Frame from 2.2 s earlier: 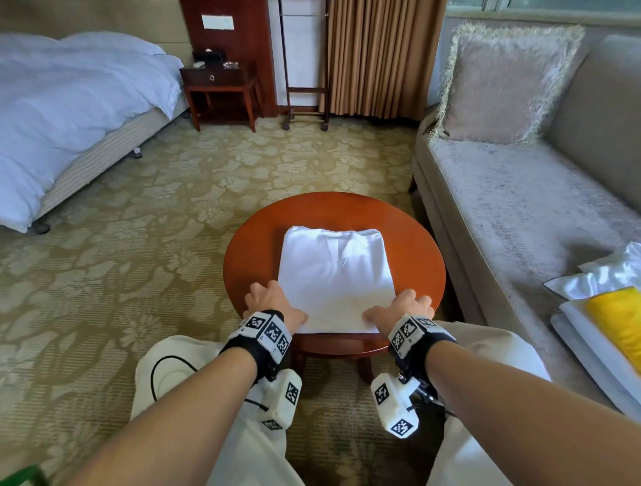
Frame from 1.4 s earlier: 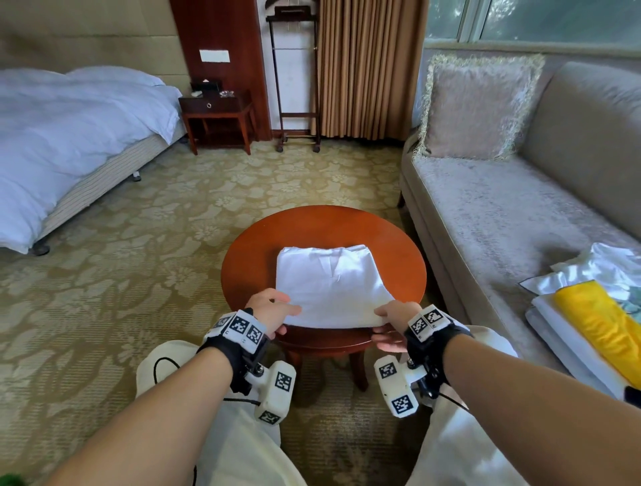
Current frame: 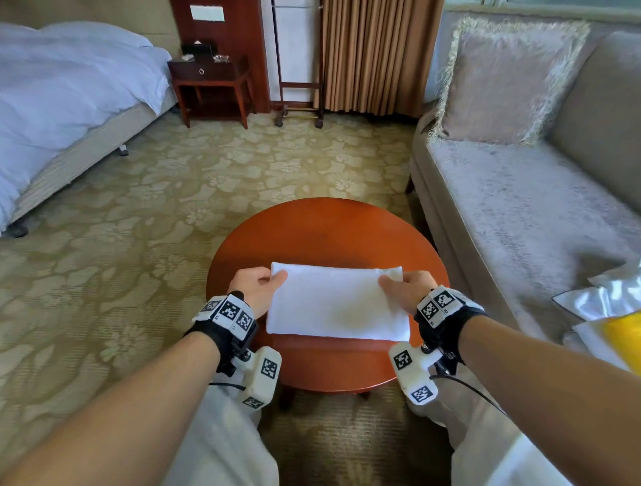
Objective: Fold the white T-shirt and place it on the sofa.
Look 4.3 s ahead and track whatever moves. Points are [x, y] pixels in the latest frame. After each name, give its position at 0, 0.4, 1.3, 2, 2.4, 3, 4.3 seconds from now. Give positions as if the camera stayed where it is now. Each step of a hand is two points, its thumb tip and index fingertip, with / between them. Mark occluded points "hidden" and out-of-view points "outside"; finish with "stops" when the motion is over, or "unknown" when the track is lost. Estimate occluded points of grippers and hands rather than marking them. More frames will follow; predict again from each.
white T-shirt: [337, 302] [336, 299] [338, 301] [372, 325] [408, 343] outside outside
left hand: [282, 273]/[272, 293] [289, 268]/[274, 289] [325, 283]/[306, 266] [346, 321]/[310, 309] [381, 331]/[329, 306] outside/[604, 324] outside
right hand: [383, 274]/[385, 283] [384, 276]/[389, 284] [345, 298]/[357, 273] [387, 332]/[404, 339] [448, 352]/[452, 351] outside outside

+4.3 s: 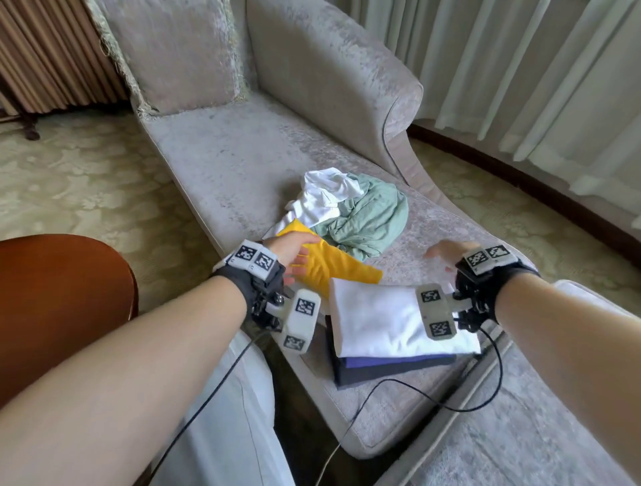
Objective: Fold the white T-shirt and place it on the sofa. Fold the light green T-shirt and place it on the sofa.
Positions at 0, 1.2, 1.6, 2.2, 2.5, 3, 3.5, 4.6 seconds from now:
light green printed T-shirt: [369, 215] [366, 202] [356, 173] [316, 122] [225, 89] outside outside outside
left hand: [320, 237]/[312, 255] [327, 213]/[329, 209] [344, 197]/[345, 189] [294, 44]/[296, 30] outside unknown
right hand: [422, 258]/[431, 263] [349, 222]/[355, 230] [340, 162]/[339, 157] [312, 15]/outside [174, 18]/outside outside unknown

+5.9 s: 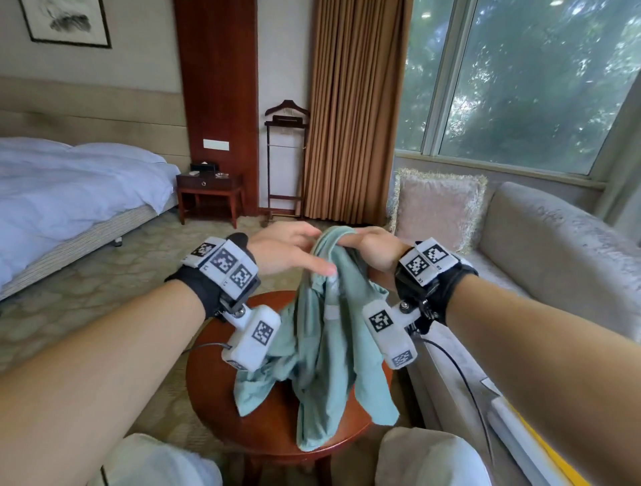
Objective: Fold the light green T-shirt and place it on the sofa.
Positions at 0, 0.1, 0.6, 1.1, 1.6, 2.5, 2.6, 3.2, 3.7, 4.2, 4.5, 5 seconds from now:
light green printed T-shirt: [325, 336] [325, 338] [328, 331] [315, 319] [311, 325] [312, 335] [322, 345] [312, 436] [305, 404] [294, 363] [294, 357] [297, 368]
left hand: [340, 276]/[332, 245] [339, 289]/[343, 249] [299, 235]/[302, 241] [262, 189]/[251, 216] [255, 218]/[239, 207] [274, 206]/[258, 225] [290, 188]/[269, 207] [288, 213]/[277, 228] [236, 318]/[237, 292] [225, 261]/[223, 262] [231, 272]/[223, 280] [252, 304]/[243, 306]
right hand: [336, 246]/[324, 249] [332, 242]/[320, 248] [352, 247]/[357, 248] [393, 255]/[379, 247] [369, 257]/[386, 254] [359, 275]/[362, 268] [364, 278]/[357, 266] [394, 250]/[402, 232] [388, 274]/[407, 269] [372, 285]/[374, 283] [347, 283]/[363, 293] [332, 307]/[346, 315]

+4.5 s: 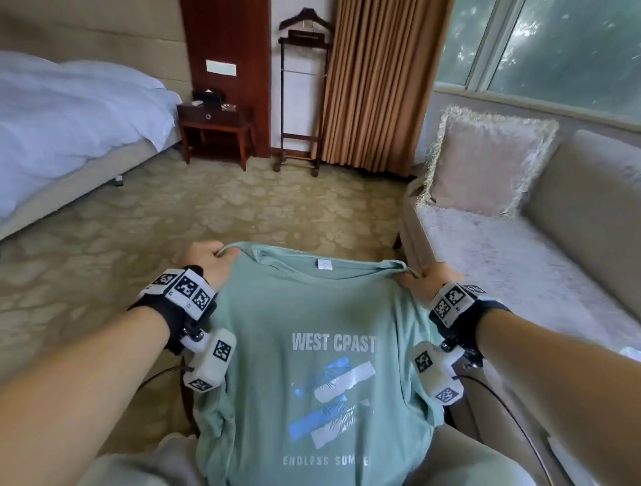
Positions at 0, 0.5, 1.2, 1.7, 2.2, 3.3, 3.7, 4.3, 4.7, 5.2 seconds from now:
light green printed T-shirt: [319, 373] [316, 361] [310, 375] [302, 377] [296, 382] [288, 395] [304, 392] [308, 400] [308, 394] [306, 388]
left hand: [234, 249]/[223, 264] [262, 280]/[251, 283] [242, 332]/[194, 326] [164, 309]/[137, 313] [185, 341]/[200, 350] [200, 370]/[198, 369] [218, 425]/[200, 405] [175, 413]/[159, 429] [250, 395]/[216, 358] [251, 351]/[219, 321]
right hand: [392, 272]/[414, 289] [362, 288]/[378, 299] [285, 320]/[298, 295] [252, 353]/[267, 317] [216, 353]/[238, 315] [281, 332]/[306, 317] [367, 379]/[395, 386] [418, 407]/[443, 399] [360, 392]/[392, 365] [370, 346]/[398, 320]

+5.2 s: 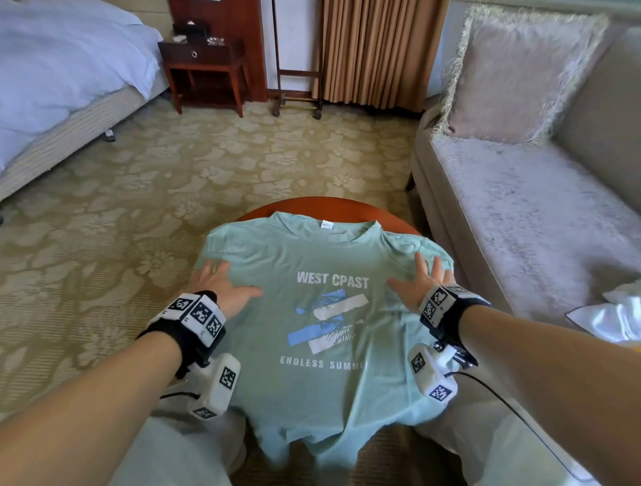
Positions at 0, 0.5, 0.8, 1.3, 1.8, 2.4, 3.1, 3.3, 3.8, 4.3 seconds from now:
light green printed T-shirt: [322, 323] [322, 315] [326, 313] [324, 314] [311, 310] [309, 310] [325, 314] [325, 314] [323, 314] [341, 310]
left hand: [261, 289]/[224, 262] [266, 252]/[231, 225] [264, 244]/[238, 226] [192, 268]/[190, 293] [182, 277]/[199, 277] [166, 251]/[160, 241] [266, 234]/[265, 228] [295, 232]/[292, 224] [308, 223]/[284, 204] [392, 221]/[386, 222]
right hand: [389, 279]/[420, 251] [380, 254]/[401, 233] [372, 240]/[397, 221] [268, 248]/[295, 229] [222, 296]/[250, 248] [218, 294]/[248, 247] [348, 228]/[365, 218] [366, 236]/[373, 221] [370, 226]/[371, 212] [457, 272]/[457, 278]

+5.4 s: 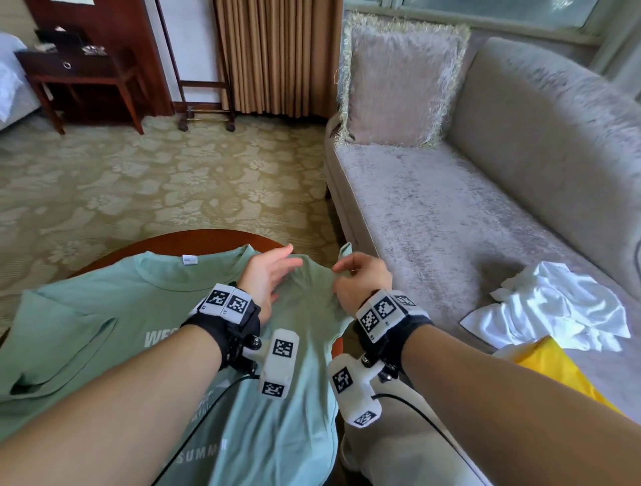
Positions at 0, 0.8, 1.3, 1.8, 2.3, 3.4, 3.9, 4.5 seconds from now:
light green printed T-shirt: [200, 361] [193, 380] [183, 388] [192, 382] [199, 378] [168, 430] [181, 428] [168, 447]
left hand: [293, 250]/[308, 262] [277, 299]/[263, 290] [178, 280]/[177, 273] [46, 294]/[46, 300] [58, 298]/[42, 289] outside/[27, 364] [75, 376]/[87, 349] [17, 367]/[11, 370]
right hand: [343, 276]/[333, 270] [288, 330]/[287, 330] [301, 284]/[307, 287] [285, 273]/[299, 249] [284, 265]/[295, 260] [311, 314]/[305, 301] [277, 353]/[276, 323] [274, 343]/[290, 352]

